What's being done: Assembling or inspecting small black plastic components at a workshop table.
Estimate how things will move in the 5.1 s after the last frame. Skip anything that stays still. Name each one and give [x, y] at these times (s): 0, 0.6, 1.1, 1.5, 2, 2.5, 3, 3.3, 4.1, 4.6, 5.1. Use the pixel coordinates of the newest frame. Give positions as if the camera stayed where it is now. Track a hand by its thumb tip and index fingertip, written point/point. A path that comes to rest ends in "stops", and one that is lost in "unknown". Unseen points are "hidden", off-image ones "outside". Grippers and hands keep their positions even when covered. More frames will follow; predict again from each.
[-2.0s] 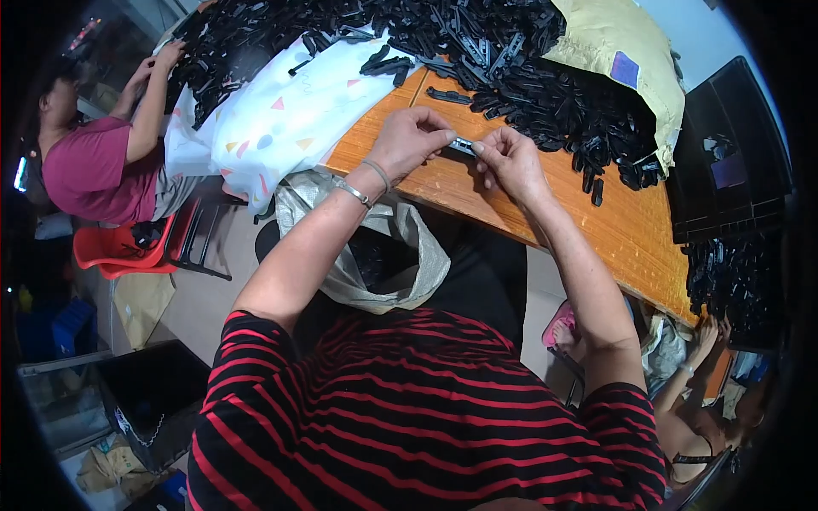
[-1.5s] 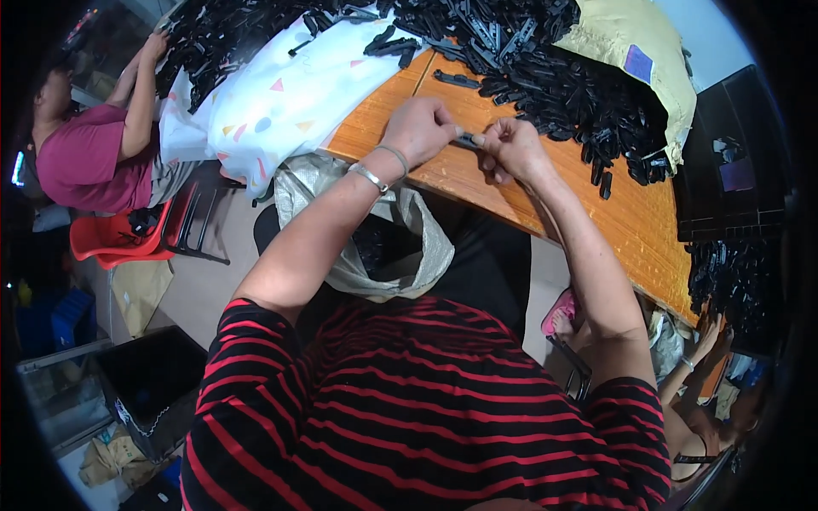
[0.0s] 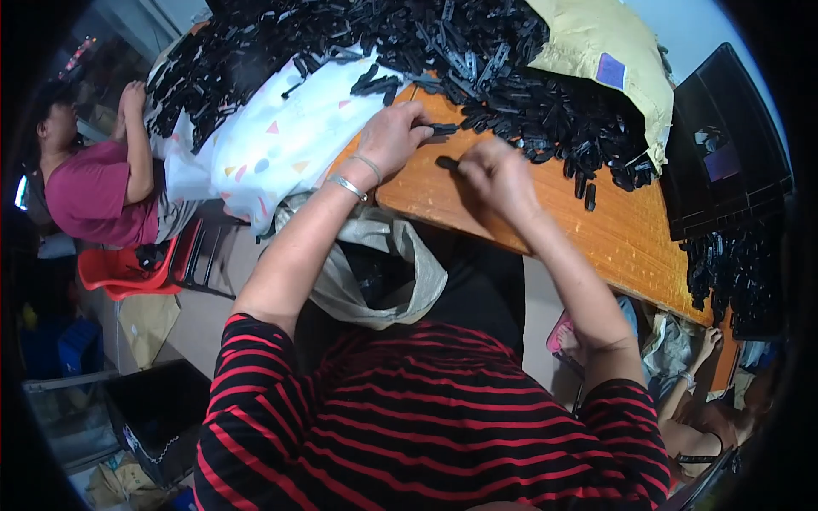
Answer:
long black plastic clip strip: [436, 129] [457, 158] [456, 162] [392, 244] hidden hidden hidden hidden hidden hidden hidden
long black plastic clip strip: hidden hidden hidden hidden [389, 87] [389, 98] [434, 120] [455, 118] [451, 159] [457, 163] hidden
rounded black plastic clip cover: hidden hidden hidden hidden [484, 153] [457, 161] [449, 166] [449, 166] [447, 167] [454, 169] hidden
left hand: [427, 129]/[421, 123] [448, 146]/[442, 144] [445, 153]/[431, 150] [395, 212]/[387, 207] [393, 100]/[383, 92] [381, 100]/[378, 94] [425, 119]/[419, 105] [451, 124]/[454, 114] [441, 148]/[430, 149] [445, 151]/[434, 150] [391, 174]/[389, 168]
right hand: [468, 162]/[471, 153] [470, 157]/[475, 163] [464, 157]/[476, 166] [511, 167]/[513, 161] [484, 158]/[493, 145] [468, 158]/[463, 144] [455, 140]/[460, 138] [469, 127]/[468, 136] [459, 158]/[472, 166] [463, 160]/[475, 168] [505, 150]/[510, 143]

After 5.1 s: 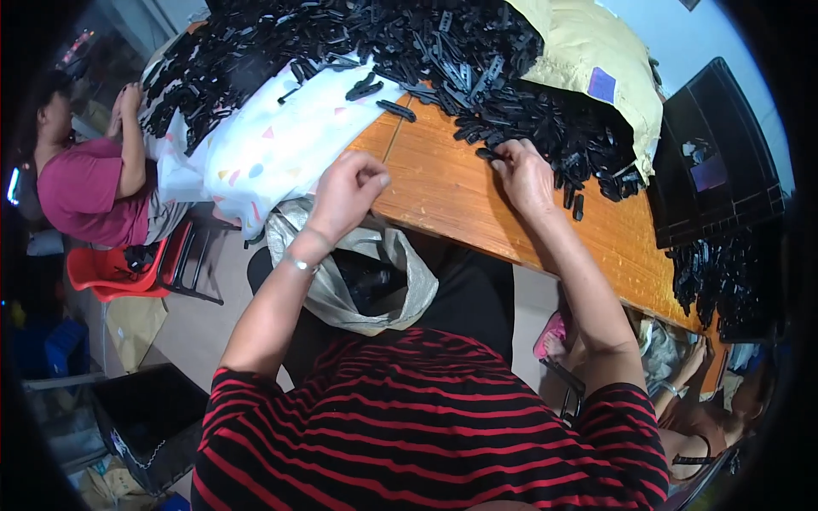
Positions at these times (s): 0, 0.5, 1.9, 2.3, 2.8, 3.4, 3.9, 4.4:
long black plastic clip strip: [396, 110] [400, 119] [445, 160] hidden hidden hidden hidden hidden
rounded black plastic clip cover: [489, 155] [442, 169] [444, 166] hidden hidden hidden hidden hidden
long black plastic clip strip: hidden hidden hidden hidden hidden [421, 126] [437, 151] [437, 150]
left hand: [386, 183]/[384, 177] [394, 121]/[391, 113] [435, 151]/[422, 151] [406, 196]/[395, 192] [435, 108]/[447, 100] [423, 135]/[418, 120] [433, 159]/[429, 145] [435, 158]/[429, 144]
right hand: [497, 162]/[503, 155] [452, 177]/[455, 167] [451, 161]/[466, 170] [447, 193]/[458, 196] [473, 150]/[471, 137] [458, 153]/[465, 138] [467, 163]/[470, 146] [466, 162]/[469, 155]

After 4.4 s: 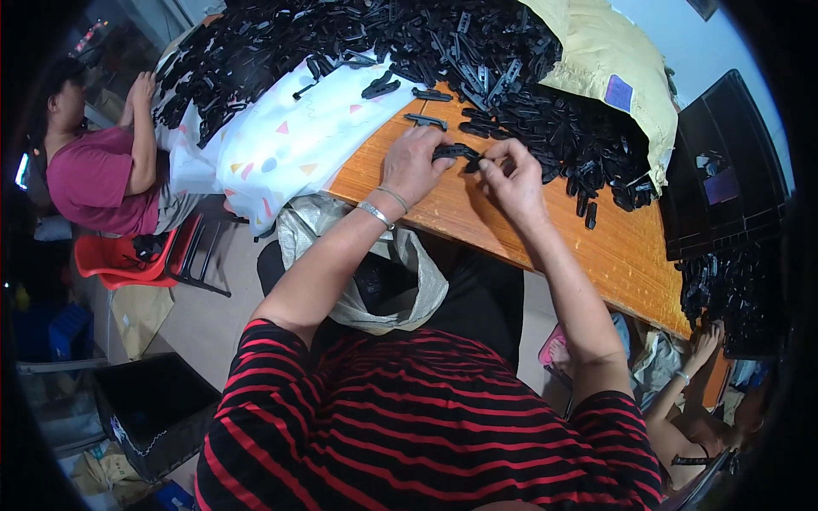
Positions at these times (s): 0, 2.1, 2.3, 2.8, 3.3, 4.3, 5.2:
long black plastic clip strip: [452, 151] [459, 189] [459, 188] [466, 183] [446, 160] [438, 178] hidden
rounded black plastic clip cover: hidden [444, 140] [441, 136] [437, 159] [442, 169] [437, 182] hidden
rounded black plastic clip cover: hidden [468, 150] [468, 150] [468, 150] [468, 150] [468, 150] [445, 162]
left hand: [450, 159]/[445, 144] [437, 137]/[431, 130] [444, 142]/[434, 135] [430, 160]/[436, 148] [434, 159]/[433, 144] [424, 171]/[417, 169] [439, 124]/[425, 115]
right hand: [481, 164]/[484, 157] [474, 184]/[481, 192] [474, 183]/[481, 192] [482, 180]/[487, 189] [458, 156]/[463, 166] [446, 175]/[460, 183] [451, 157]/[464, 144]

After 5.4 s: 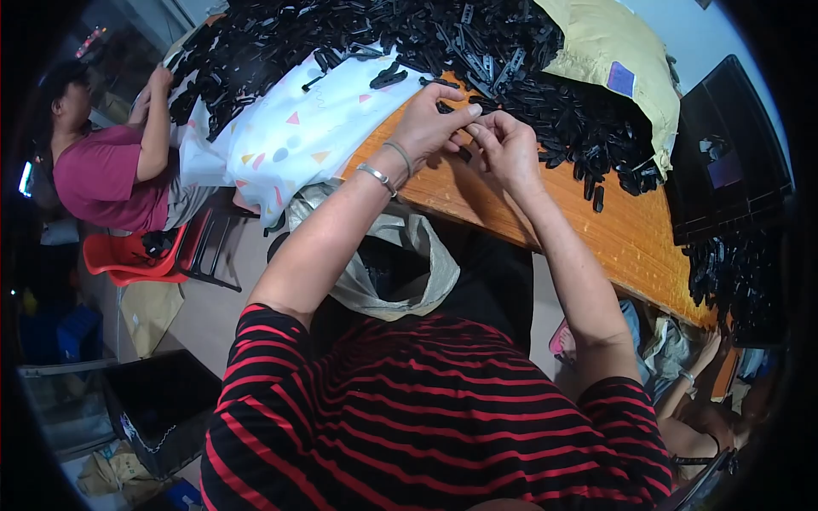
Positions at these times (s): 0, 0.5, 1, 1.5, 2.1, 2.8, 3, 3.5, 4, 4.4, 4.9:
long black plastic clip strip: [455, 114] [459, 145] [454, 149] hidden hidden hidden hidden hidden hidden hidden hidden
long black plastic clip strip: [440, 83] [440, 83] [440, 83] [436, 85] [438, 114] [458, 147] [458, 150] [456, 146] [386, 263] hidden hidden
rounded black plastic clip cover: hidden hidden hidden hidden [451, 150] [457, 154] [457, 156] [454, 152] [385, 267] hidden hidden
long black plastic clip strip: hidden hidden hidden hidden hidden [382, 74] [382, 74] [382, 74] [382, 74] [382, 74] [445, 104]
long black plastic clip strip: hidden hidden hidden hidden hidden [389, 79] [389, 79] [389, 79] [389, 79] [389, 79] [441, 116]
left hand: [473, 111]/[455, 99] [454, 133]/[443, 134] [449, 142]/[435, 140] [420, 98]/[418, 89] [431, 109]/[431, 103] [448, 141]/[441, 141] [448, 147]/[437, 148] [447, 146]/[432, 148] [376, 246]/[369, 240] [372, 120]/[367, 113] [429, 101]/[430, 89]
right hand: [467, 126]/[472, 132] [467, 140]/[473, 150] [463, 148]/[475, 156] [466, 143]/[474, 135] [461, 153]/[464, 145] [468, 140]/[472, 147] [465, 142]/[474, 148] [461, 142]/[475, 153] [525, 165]/[528, 153] [510, 132]/[510, 123] [506, 138]/[514, 131]

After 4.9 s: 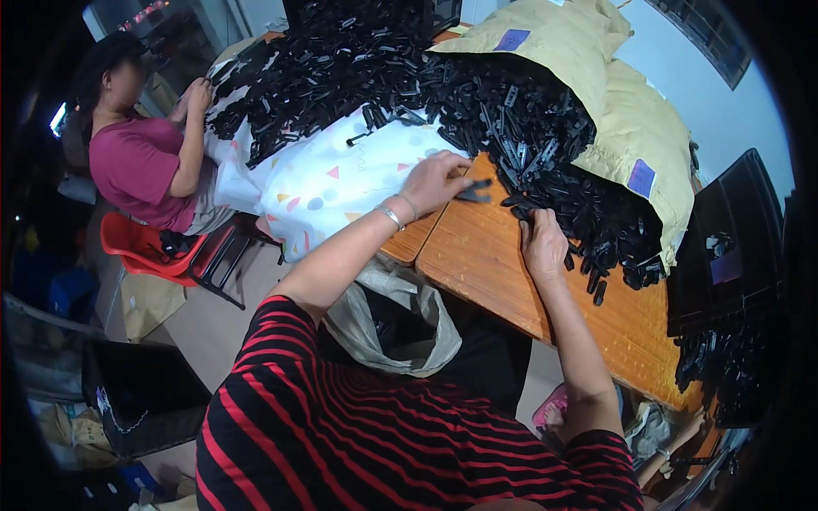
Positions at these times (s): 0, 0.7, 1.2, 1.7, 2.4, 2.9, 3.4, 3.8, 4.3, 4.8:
long black plastic clip strip: [476, 185] [487, 205] [487, 205] [487, 205] [487, 205] [487, 205] [487, 205] [487, 205] [487, 205] hidden
long black plastic clip strip: [470, 197] [498, 234] stops
rounded black plastic clip cover: hidden hidden hidden hidden hidden hidden hidden hidden [523, 223] [479, 252]
left hand: [460, 177]/[464, 165] [410, 130]/[411, 128] [441, 134]/[444, 131] [403, 119]/[404, 113] [426, 88]/[421, 80] [478, 92]/[459, 75] [486, 124]/[476, 105] [493, 147]/[485, 112] [454, 183]/[461, 167] [445, 222]/[444, 215]
right hand: [526, 223]/[534, 217] [524, 223]/[532, 218] [524, 222]/[532, 218] [526, 225]/[533, 220] [524, 229]/[532, 222] [522, 230]/[529, 223] [520, 227]/[528, 222] [519, 223]/[529, 218] [519, 222]/[529, 218] [481, 260]/[494, 251]

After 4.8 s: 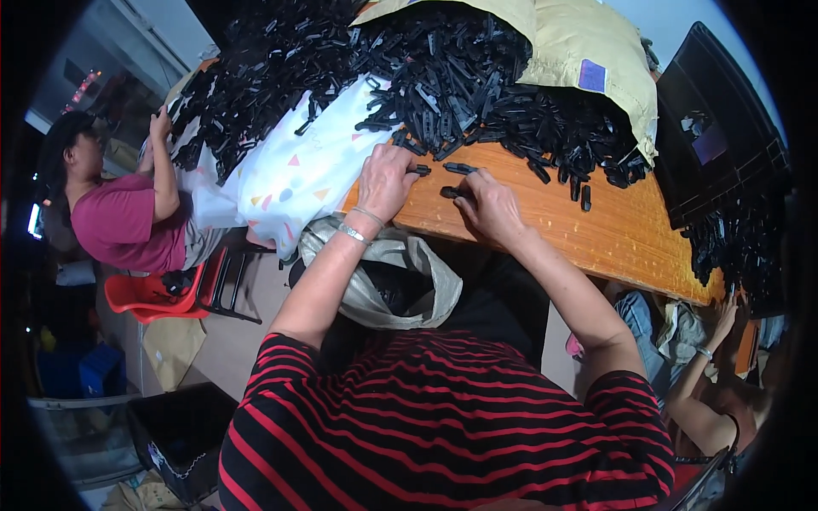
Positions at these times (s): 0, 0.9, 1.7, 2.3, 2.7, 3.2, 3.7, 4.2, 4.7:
long black plastic clip strip: [463, 169] [463, 169] [463, 169] [463, 169] [465, 170] [474, 163] [486, 186] [484, 192] [493, 193]
long black plastic clip strip: [417, 170] [454, 190] [453, 184] [381, 247] hidden hidden hidden hidden hidden
rounded black plastic clip cover: hidden hidden hidden [533, 166] [490, 194] [480, 194] [482, 194] [483, 199] [494, 198]
left hand: [413, 175]/[409, 168] [446, 183]/[440, 185] [444, 181]/[431, 181] [394, 251]/[386, 245] [458, 174]/[456, 164] [472, 168]/[467, 165] [476, 179]/[472, 175] [473, 185]/[462, 184] [482, 185]/[471, 185]
right hand: [458, 200]/[468, 188] [463, 184]/[472, 192] [457, 179]/[473, 189] [529, 181]/[536, 176] [498, 197]/[502, 191] [496, 179]/[491, 178] [495, 185]/[500, 191] [489, 187]/[500, 193] [498, 189]/[510, 195]

